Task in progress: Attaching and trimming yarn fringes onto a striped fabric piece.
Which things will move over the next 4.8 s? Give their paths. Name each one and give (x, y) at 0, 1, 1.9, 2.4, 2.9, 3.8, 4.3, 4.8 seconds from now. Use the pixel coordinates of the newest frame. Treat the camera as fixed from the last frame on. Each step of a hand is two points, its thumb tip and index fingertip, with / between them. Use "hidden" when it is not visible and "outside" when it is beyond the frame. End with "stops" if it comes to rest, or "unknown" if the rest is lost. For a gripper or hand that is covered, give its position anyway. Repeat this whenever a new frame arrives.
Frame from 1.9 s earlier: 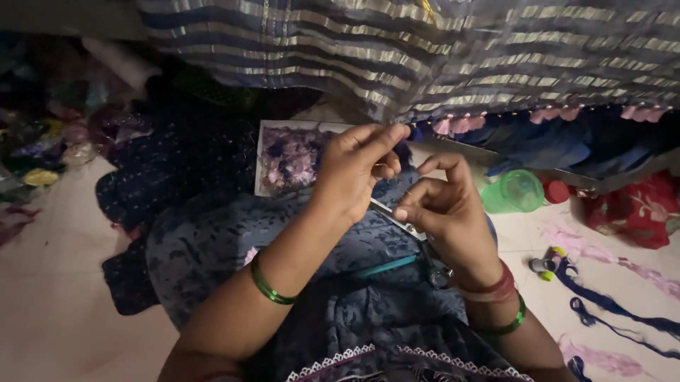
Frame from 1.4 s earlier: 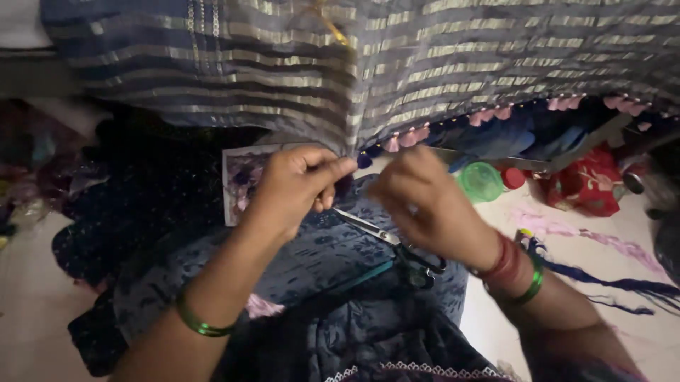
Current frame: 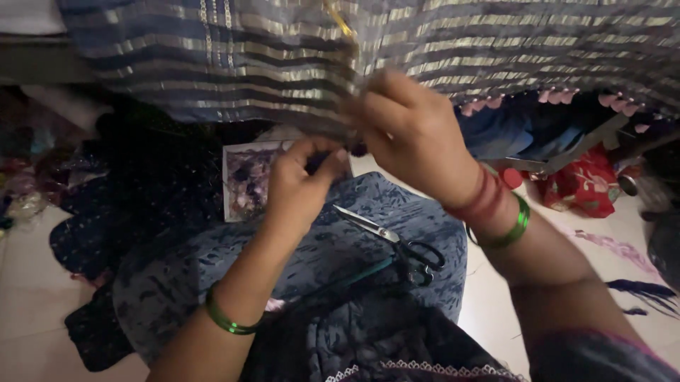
grey-blue fabric with gold stripes: (356, 55) (366, 58) (360, 66) (360, 53) (353, 68) (355, 73) (342, 64) (342, 65)
navy yarn tassel: (319, 161) (312, 166) (304, 167) (322, 159) (330, 164) (341, 166) hidden hidden
left hand: (342, 155)/(340, 151) (337, 157)/(329, 149) (334, 159)/(330, 149) (332, 154)/(329, 146) (347, 162)/(336, 154) (328, 153)/(320, 146) (348, 167)/(343, 163) (347, 167)/(345, 161)
right hand: (352, 130)/(344, 115) (342, 140)/(329, 133) (373, 180)/(352, 172) (341, 132)/(335, 123) (359, 150)/(357, 151) (355, 153)/(358, 155) (349, 152)/(356, 150) (368, 158)/(357, 147)

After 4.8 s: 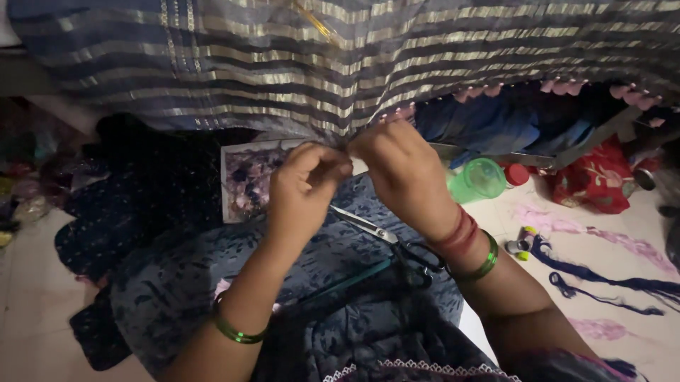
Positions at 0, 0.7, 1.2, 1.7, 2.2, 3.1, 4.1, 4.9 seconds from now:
grey-blue fabric with gold stripes: (340, 66) (348, 71) (346, 77) (355, 73) (350, 76) (352, 59) (343, 68) (348, 76)
navy yarn tassel: hidden hidden (348, 157) (346, 170) (344, 184) stops
left hand: (347, 167)/(345, 162) (342, 158)/(341, 154) (351, 178)/(346, 174) (336, 159)/(354, 142) (333, 153)/(327, 152) (354, 150)/(352, 146) (357, 167)/(352, 159) (338, 157)/(337, 155)
right hand: (368, 159)/(355, 147) (359, 159)/(356, 146) (371, 143)/(373, 138) (362, 175)/(361, 168) (381, 165)/(358, 160) (368, 144)/(365, 122) (385, 154)/(383, 146) (396, 163)/(400, 154)

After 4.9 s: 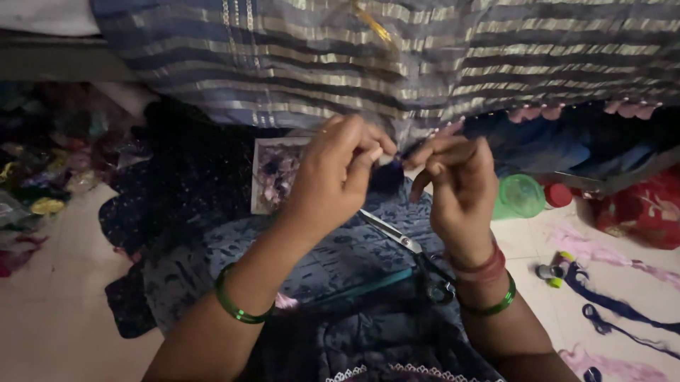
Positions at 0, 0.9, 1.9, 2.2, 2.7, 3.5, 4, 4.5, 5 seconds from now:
grey-blue fabric with gold stripes: (393, 66) (403, 66) (392, 62) (391, 53) (401, 51) (401, 56) (398, 49) (422, 36) (413, 36)
black-handled scissors: (410, 245) (411, 241) (430, 220) (436, 206) (492, 183) (443, 155) (439, 167) (469, 271) (459, 205)
navy yarn tassel: (387, 176) (387, 176) hidden hidden (396, 135) (369, 154) hidden hidden hidden
left hand: (374, 148)/(373, 146) (378, 150)/(372, 146) (355, 150)/(349, 150) (350, 145)/(345, 148) (389, 123)/(385, 115) (376, 144)/(377, 145) (364, 150)/(363, 132) (296, 72)/(309, 44) (317, 53)/(316, 33)
right hand: (432, 159)/(438, 150) (440, 278)/(433, 261) (462, 276)/(462, 267) (453, 263)/(464, 251) (515, 246)/(520, 214) (460, 207)/(473, 156) (467, 209)/(477, 179) (492, 305)/(488, 284) (488, 258)/(479, 250)

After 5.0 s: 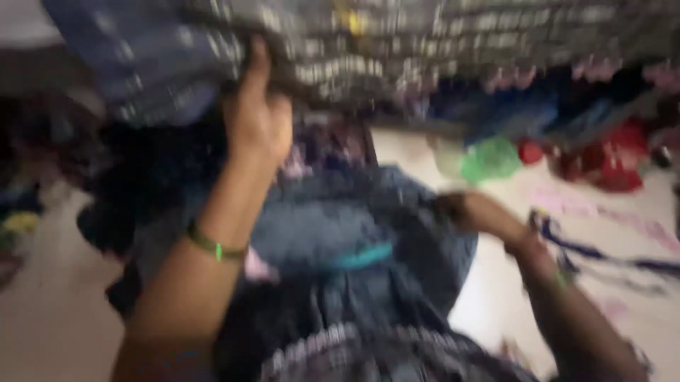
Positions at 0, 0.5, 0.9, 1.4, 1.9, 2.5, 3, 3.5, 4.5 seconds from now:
grey-blue fabric with gold stripes: (356, 48) (341, 60) (348, 50) (341, 69) (318, 85) hidden hidden hidden hidden
black-handled scissors: (427, 204) (407, 266) (407, 266) (407, 266) (407, 266) (392, 277) (404, 267) stops
teal comb: (356, 258) (356, 258) (356, 258) (356, 258) (356, 258) (356, 258) (297, 295) (316, 258) (333, 276)
pink yarn bundle with needle: (257, 266) (257, 266) (257, 266) (257, 266) (257, 266) (257, 266) (208, 292) (254, 309) (258, 284)
navy yarn tassel: hidden hidden (357, 142) (354, 144) (339, 144) hidden hidden hidden hidden
left hand: (263, 70)/(262, 51) (309, 127)/(309, 137) (343, 145)/(340, 135) (345, 138)/(344, 137) (318, 121)/(343, 118) unknown
right hand: (460, 252)/(451, 246) (438, 258)/(433, 245) (383, 135)/(370, 120) (372, 152)/(367, 140) (443, 189)/(429, 193) (410, 289)/(413, 273) (396, 280)/(390, 274) (376, 266)/(365, 249) (375, 276)/(367, 252)

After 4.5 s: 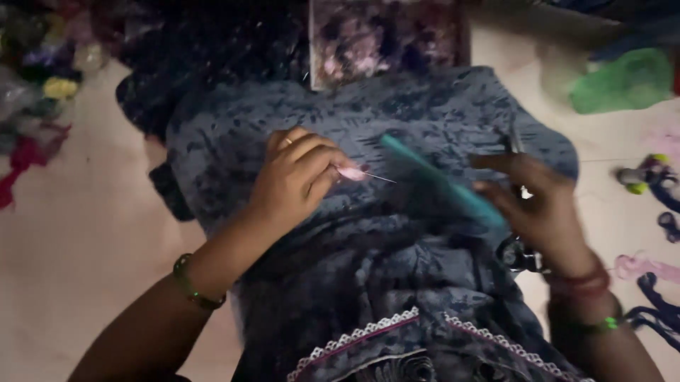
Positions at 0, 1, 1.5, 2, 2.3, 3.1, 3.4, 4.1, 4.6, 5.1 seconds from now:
pink yarn bundle with needle: (350, 172) (446, 143) (513, 123) (593, 83) (510, 90) (464, 44) (461, 57) (471, 65) (473, 63) (472, 57)
left hand: (337, 169)/(343, 164) (342, 207)/(343, 202) (442, 104)/(448, 36) (388, 123)/(391, 104) (497, 98)/(514, 75) outside (468, 14)/(463, 21) outside/(504, 42) outside/(506, 31) outside/(494, 33)

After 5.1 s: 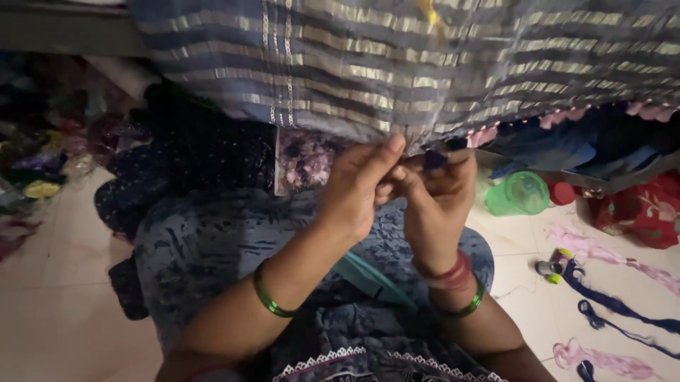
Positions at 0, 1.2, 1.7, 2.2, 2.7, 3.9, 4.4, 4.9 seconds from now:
grey-blue fabric with gold stripes: (420, 66) (432, 72) (410, 73) (428, 73) (432, 75) (414, 108) (435, 89) (445, 69)
teal comb: (368, 277) (368, 277) (368, 277) (368, 277) (368, 277) (368, 277) (424, 201) (457, 178)
pink yarn bundle with needle: (395, 183) (406, 167) (461, 97) (503, 107) (494, 187) (402, 176) (394, 162) (382, 161)
left hand: (395, 147)/(403, 172) (404, 149)/(415, 164) (403, 131)/(416, 148) (409, 159)/(413, 163) (399, 157)/(395, 156) (403, 142)/(395, 151) (408, 134)/(405, 145) (398, 138)/(399, 142)
right hand: (405, 171)/(423, 157) (454, 144)/(462, 146) (592, 27)/(606, 30) unknown

